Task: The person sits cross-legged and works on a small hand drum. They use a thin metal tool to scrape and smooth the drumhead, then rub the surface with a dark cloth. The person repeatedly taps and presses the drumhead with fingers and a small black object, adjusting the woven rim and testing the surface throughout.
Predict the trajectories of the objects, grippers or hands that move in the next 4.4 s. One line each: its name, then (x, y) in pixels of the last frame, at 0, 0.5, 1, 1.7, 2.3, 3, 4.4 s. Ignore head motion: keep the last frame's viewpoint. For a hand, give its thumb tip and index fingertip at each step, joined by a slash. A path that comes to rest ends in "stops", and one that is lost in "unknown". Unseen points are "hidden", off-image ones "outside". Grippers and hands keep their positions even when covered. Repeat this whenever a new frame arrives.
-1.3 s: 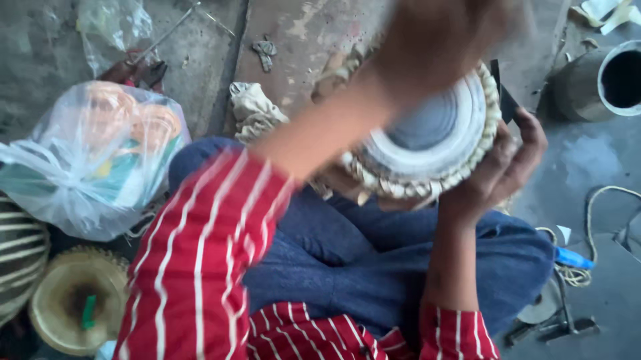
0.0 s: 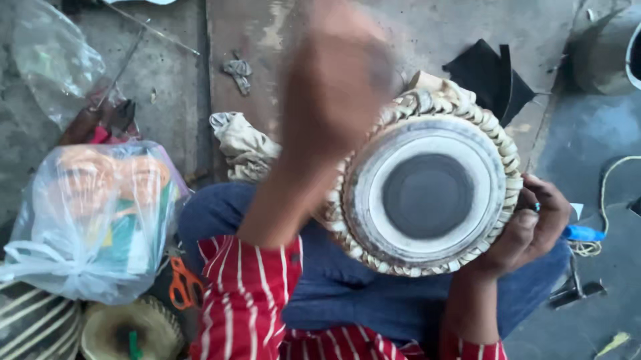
small hand drum with woven rim: (425, 185) (414, 199) (414, 199) (417, 204) (399, 231) (401, 219) (419, 156)
round black polishing stone: hidden (268, 54) (260, 61) (281, 67) (302, 68) (289, 63) (465, 180)
right hand: (531, 218)/(545, 193) (528, 357)/(490, 312) (387, 311)/(405, 278) (495, 254)/(533, 180) (482, 254)/(506, 209) (506, 226)/(511, 182) (444, 169)/(462, 154)

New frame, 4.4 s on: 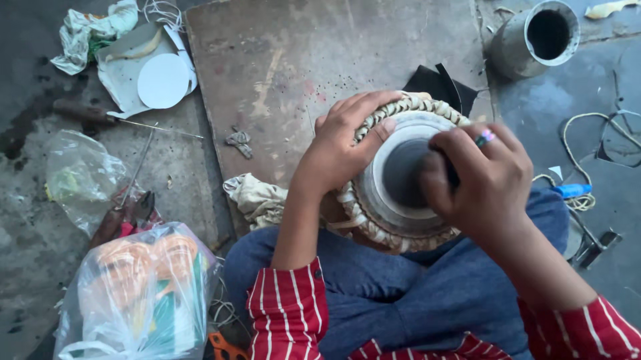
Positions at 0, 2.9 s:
small hand drum with woven rim: (406, 170) (429, 175)
left hand: (391, 126)/(395, 95) (378, 125)/(385, 94)

